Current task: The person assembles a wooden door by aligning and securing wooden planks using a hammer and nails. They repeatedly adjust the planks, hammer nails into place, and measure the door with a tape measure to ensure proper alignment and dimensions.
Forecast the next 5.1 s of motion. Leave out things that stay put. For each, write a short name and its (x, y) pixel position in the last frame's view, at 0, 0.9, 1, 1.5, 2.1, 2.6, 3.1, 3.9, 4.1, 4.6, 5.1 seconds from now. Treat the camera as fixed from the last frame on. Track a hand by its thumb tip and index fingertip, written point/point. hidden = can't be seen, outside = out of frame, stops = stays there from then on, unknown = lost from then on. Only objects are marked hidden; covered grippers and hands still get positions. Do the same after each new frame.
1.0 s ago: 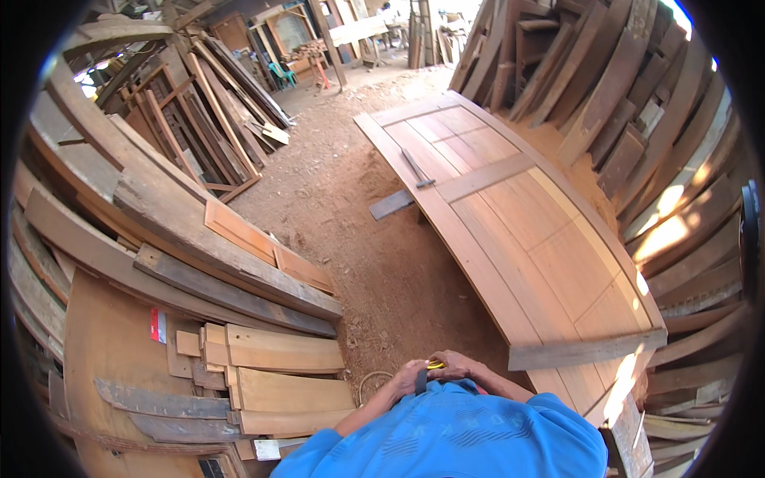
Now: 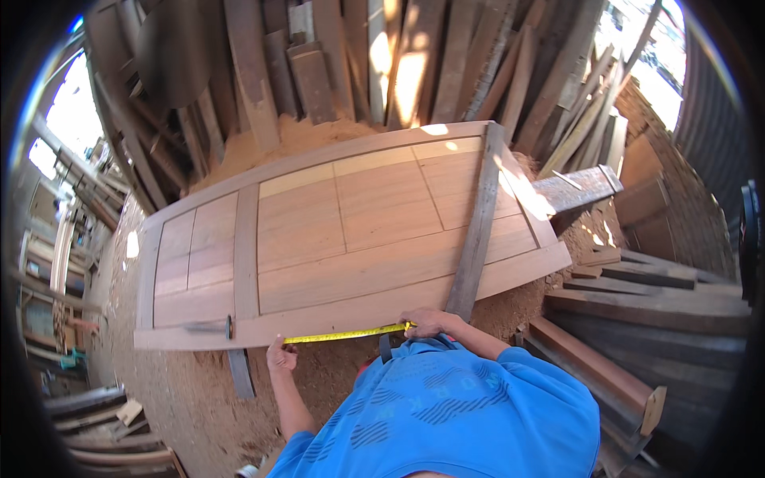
yellow and black tape measure: (408, 325) (391, 313) (393, 324) (388, 334) (382, 335) (386, 333) (379, 332) (384, 326) (386, 327) (383, 331) (381, 322)
left hand: (281, 334)/(284, 336) (385, 295)/(395, 302) (391, 304)/(399, 310) (381, 318)/(388, 321) (376, 319)/(383, 323) (380, 315)/(388, 321) (373, 316)/(380, 320) (381, 309)/(388, 315) (382, 310)/(390, 316) (376, 314)/(383, 319) (368, 302)/(377, 306)
right hand: (407, 336)/(401, 325) (408, 305)/(407, 293) (441, 279)/(435, 263) outside (496, 450)/(469, 441) (485, 442)/(462, 432) (472, 424)/(448, 413) (465, 411)/(443, 397) (465, 412)/(443, 395) (480, 417)/(456, 400) (385, 283)/(389, 278)

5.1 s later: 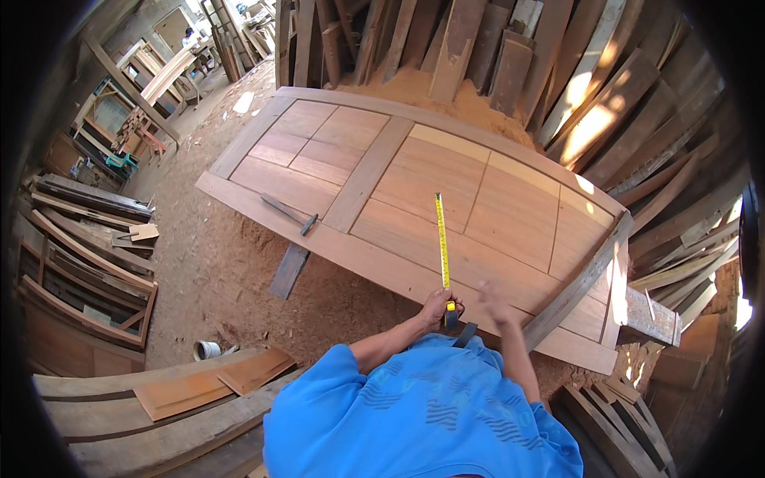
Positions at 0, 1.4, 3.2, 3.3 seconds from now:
yellow and black tape measure: (451, 312) (462, 332) (577, 388) (578, 388)
left hand: (452, 288)/(457, 296) (353, 282)/(356, 280) (543, 322)/(537, 292) (543, 322)/(537, 292)
right hand: (485, 284)/(486, 281) (458, 338)/(458, 326) (576, 393)/(572, 387) (578, 393)/(574, 386)

